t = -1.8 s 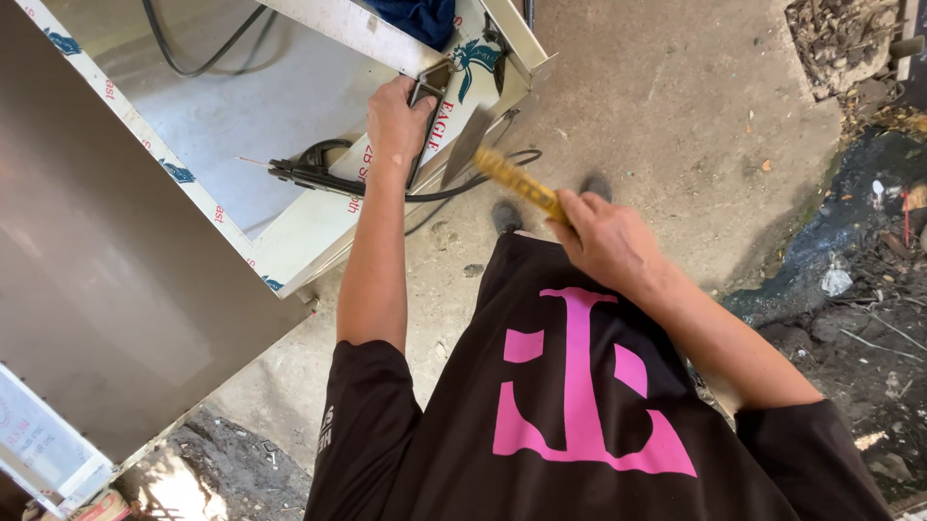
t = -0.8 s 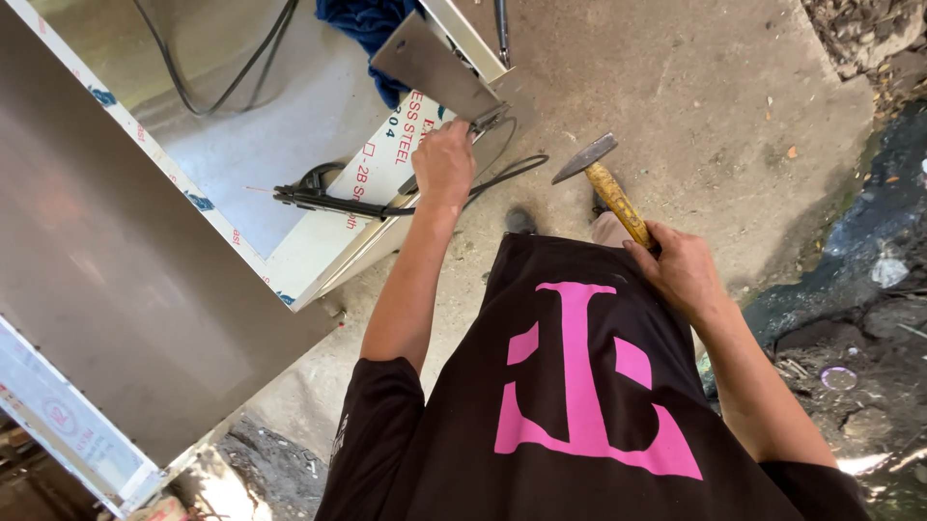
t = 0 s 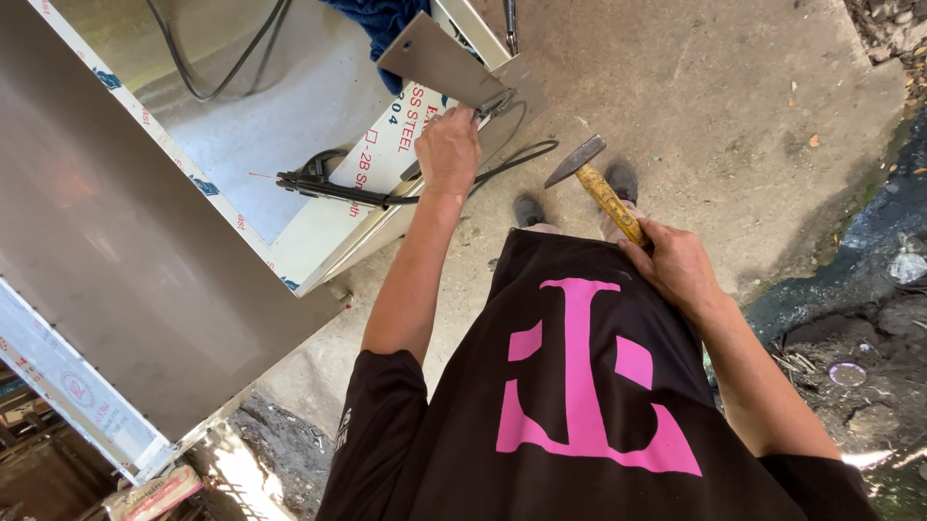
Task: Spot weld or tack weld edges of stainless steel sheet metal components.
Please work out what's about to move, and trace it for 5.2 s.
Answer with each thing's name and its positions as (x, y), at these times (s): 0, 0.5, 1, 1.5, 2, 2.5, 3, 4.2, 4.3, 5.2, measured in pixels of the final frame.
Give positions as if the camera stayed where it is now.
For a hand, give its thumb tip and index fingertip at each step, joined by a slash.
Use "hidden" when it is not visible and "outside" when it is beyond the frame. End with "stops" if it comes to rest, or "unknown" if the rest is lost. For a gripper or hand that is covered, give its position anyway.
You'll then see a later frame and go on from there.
yellow-handled hammer: (611, 204) (600, 199) (394, 122) (382, 104) (382, 104) (382, 104) (382, 104) (382, 104) (382, 104) hidden
metal try square with black stock: (458, 78) (464, 66) (244, 147) (231, 260) (269, 157) (302, 108) (302, 108) hidden hidden hidden
black welding electrode holder: (327, 187) (327, 187) (327, 187) (289, 209) (402, 218) (707, 190) outside outside outside outside
left hand: (477, 121)/(470, 117) (470, 120)/(465, 117) (276, 180)/(262, 178) (271, 270)/(258, 261) (300, 178)/(284, 171) (521, 148)/(502, 152) (541, 99)/(534, 82) (560, 96)/(550, 88) (564, 84)/(554, 83) outside
right hand: (623, 246)/(632, 222) (612, 242)/(623, 221) (404, 150)/(419, 143) (346, 215)/(350, 182) (447, 240)/(458, 217) (673, 219)/(694, 214) (743, 61)/(770, 20) outside outside outside

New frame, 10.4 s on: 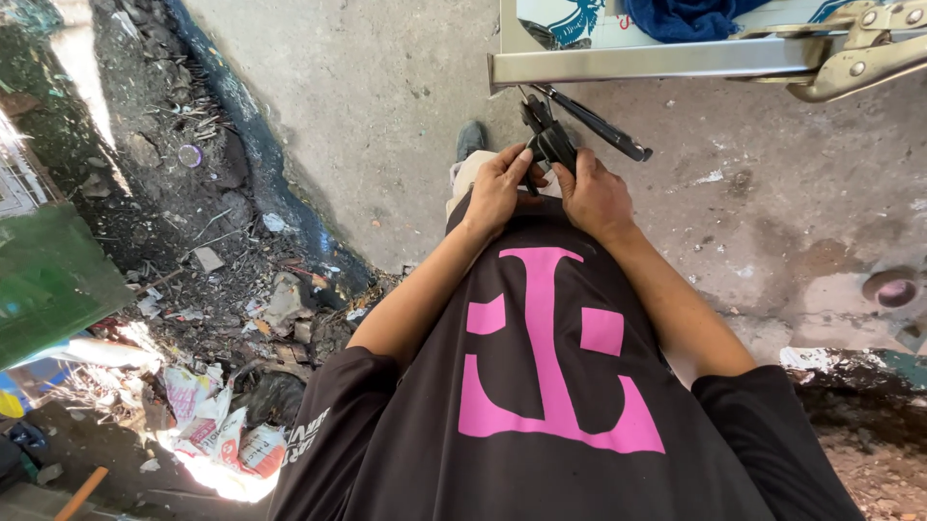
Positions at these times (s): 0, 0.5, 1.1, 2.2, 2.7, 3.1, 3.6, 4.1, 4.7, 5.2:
black welding electrode holder: (550, 140) (553, 143) (553, 148) (554, 147) (564, 124) (558, 121) stops
left hand: (527, 158)/(539, 153) (528, 160)/(541, 157) (529, 161)/(542, 158) (530, 160)/(541, 154) (531, 140)/(552, 136) (525, 133)/(543, 124) stops
right hand: (558, 172)/(583, 162) (559, 173)/(580, 160) (560, 175)/(581, 159) (561, 174)/(581, 159) (568, 142)/(581, 144) (563, 132)/(582, 136) (562, 131)/(582, 135) (565, 138)/(577, 139) (560, 135)/(575, 136) (559, 133)/(576, 134)

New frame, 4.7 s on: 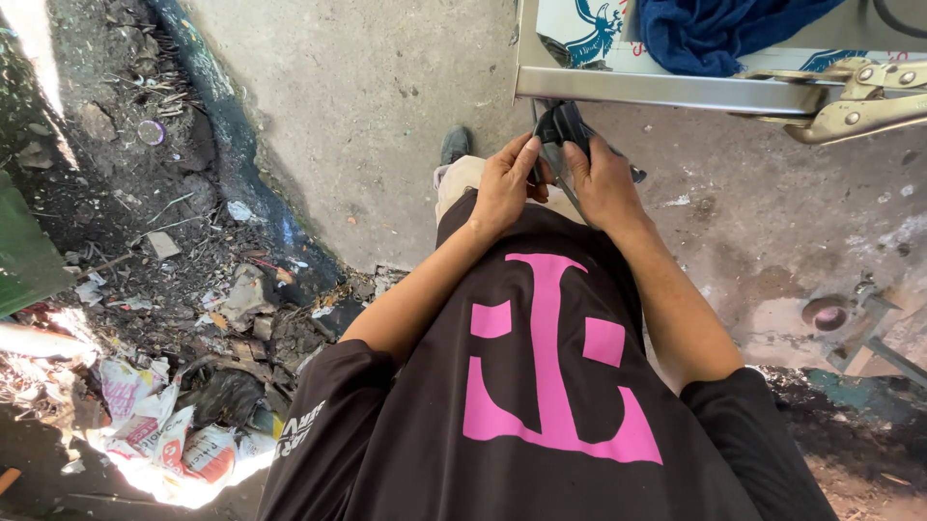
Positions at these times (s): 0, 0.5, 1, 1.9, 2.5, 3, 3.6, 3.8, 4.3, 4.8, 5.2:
black welding electrode holder: (563, 132) (562, 132) (561, 139) (499, 226) (390, 226) (381, 221) (380, 226) (378, 227) (379, 224) (373, 208) (385, 192)
black locking C-clamp pliers: (626, 165) (626, 165) (626, 165) (626, 165) (541, 153) (535, 154) (531, 150) (532, 149) (542, 164) (646, 311) (750, 193)
left hand: (534, 143)/(549, 135) (531, 142)/(546, 133) (533, 143)/(549, 136) (491, 246)/(495, 261) (390, 240)/(396, 252) (383, 238)/(389, 251) (382, 244)/(386, 257) (379, 245)/(384, 258) (379, 238)/(386, 250) (372, 220)/(378, 235) (385, 202)/(392, 218)
right hand: (568, 146)/(580, 149) (567, 145)/(580, 146) (568, 150)/(584, 152) (543, 221)/(555, 203) (579, 156)/(601, 152) (572, 158)/(597, 152) (569, 155)/(612, 156) (573, 153)/(612, 158) (601, 179)/(626, 172) (685, 338)/(705, 317) outside

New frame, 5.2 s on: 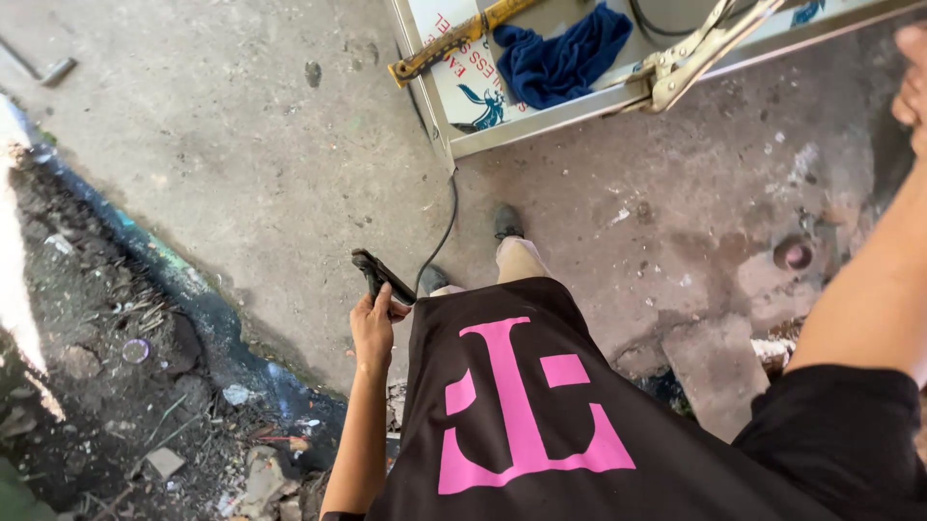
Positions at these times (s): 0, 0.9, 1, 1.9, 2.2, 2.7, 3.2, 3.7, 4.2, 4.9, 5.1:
yellow-handled hammer: (471, 29) (471, 29) (471, 29) (495, 110) (509, 154) (472, 224) (479, 221) (478, 218) (459, 251) (542, 306) (560, 308)
black welding electrode holder: (381, 278) (369, 270) (352, 271) (291, 316) (294, 295) (296, 292) (254, 279) (221, 263) (242, 264) (389, 171) (406, 166)
black locking C-clamp pliers: (648, 132) outside hidden hidden hidden hidden hidden hidden hidden hidden hidden
left hand: (384, 286)/(394, 298) (375, 279)/(389, 293) (358, 281)/(370, 296) (296, 320)/(308, 335) (298, 304)/(309, 321) (302, 303)/(311, 321) (258, 287)/(262, 302) (225, 271)/(228, 290) (245, 272)/(249, 291) (391, 181)/(405, 188) (407, 176)/(419, 178)

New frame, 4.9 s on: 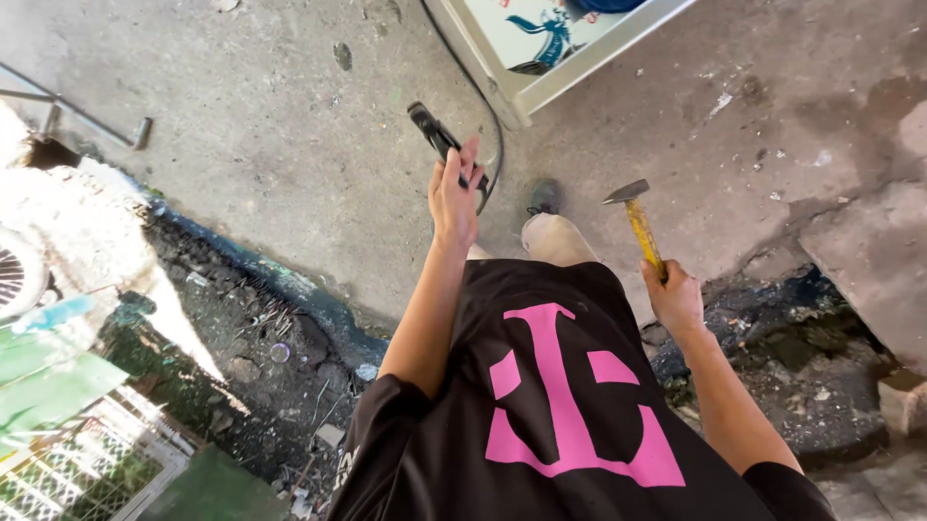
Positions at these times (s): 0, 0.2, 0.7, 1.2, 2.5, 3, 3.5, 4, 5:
yellow-handled hammer: (645, 239) (670, 238) (712, 9) outside outside outside (651, 8) (536, 69) (491, 199)
black welding electrode holder: (443, 143) (460, 132) (449, 192) (514, 236) (655, 166) (687, 157) (717, 126) (788, 92) (637, 133)
left hand: (448, 153)/(464, 156) (464, 143)/(476, 140) (449, 199)/(463, 219) (500, 244)/(515, 272) (517, 101)/(503, 102) (524, 179)/(526, 185) outside outside (481, 127)/(492, 155)
right hand: (643, 263)/(658, 275) (663, 261)/(680, 269) (704, 56)/(696, 24) outside (662, 183)/(660, 195) (691, 176)/(693, 184) (707, 148)/(703, 158) (781, 111)/(774, 115) (633, 147)/(631, 155)

